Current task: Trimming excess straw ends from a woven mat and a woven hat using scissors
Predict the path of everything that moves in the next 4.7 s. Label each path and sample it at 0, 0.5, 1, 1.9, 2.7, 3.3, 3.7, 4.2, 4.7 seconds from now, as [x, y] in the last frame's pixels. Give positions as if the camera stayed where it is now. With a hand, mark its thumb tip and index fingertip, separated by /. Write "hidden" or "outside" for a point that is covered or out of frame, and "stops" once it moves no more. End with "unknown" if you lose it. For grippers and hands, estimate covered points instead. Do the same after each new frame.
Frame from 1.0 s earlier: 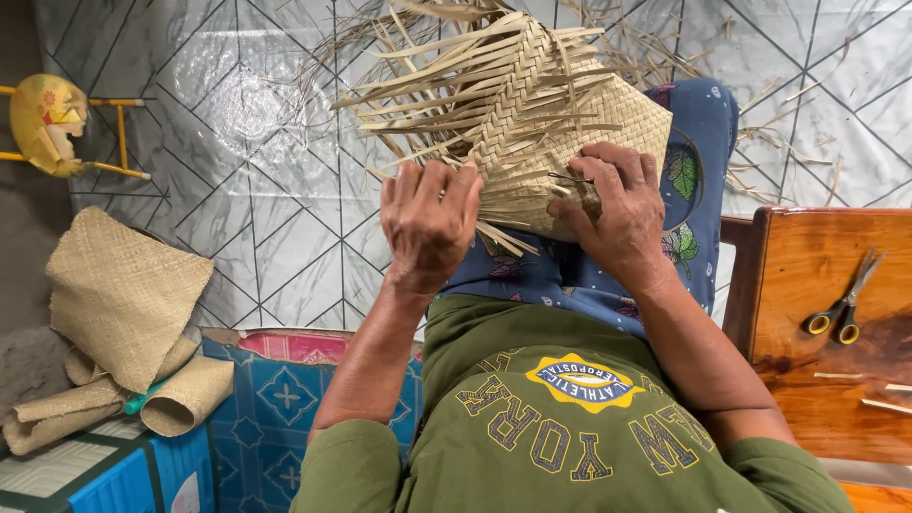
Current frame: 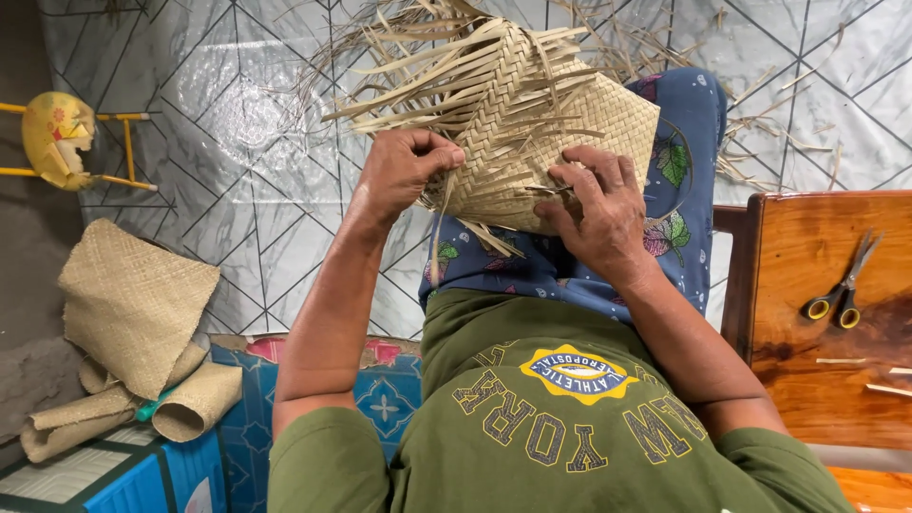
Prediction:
woven straw hat with loose ends: [524, 128] [530, 145] [545, 146] [537, 147] [539, 147] [541, 146] [541, 147] [537, 142] [537, 136]
thin metal weaving tool: [549, 190] [532, 228] [513, 273] [536, 182] [523, 220] [515, 214] [516, 221] [506, 214] [507, 202]
left hand: [460, 157]/[459, 155] [470, 171]/[478, 176] [498, 191]/[497, 187] [495, 199]/[494, 181] [485, 201]/[485, 178] [487, 192]/[488, 178] [488, 191]/[485, 176] [489, 191]/[480, 177] [486, 190]/[479, 185]
right hand: [534, 200]/[552, 169] [590, 186]/[605, 153] [509, 250]/[513, 232] [537, 202]/[522, 158] [555, 245]/[532, 215] [548, 250]/[525, 216] [546, 259]/[523, 226] [538, 251]/[515, 218] [545, 228]/[519, 207]

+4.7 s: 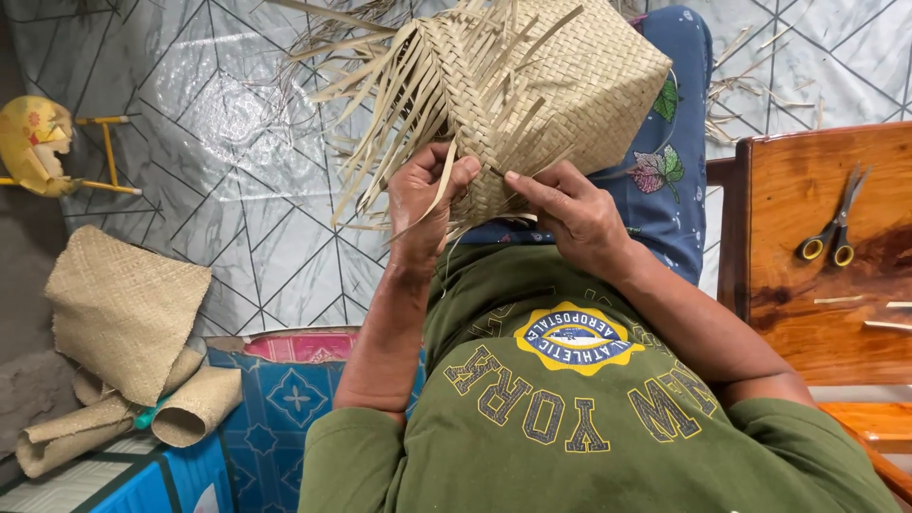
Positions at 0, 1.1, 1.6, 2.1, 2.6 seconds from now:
thin metal weaving tool: [497, 171] [504, 175] [503, 173] [515, 176] [519, 172]
left hand: [475, 160]/[468, 156] [493, 177]/[481, 168] [476, 176]/[481, 174] [479, 176]/[486, 175] [470, 167]/[473, 162]

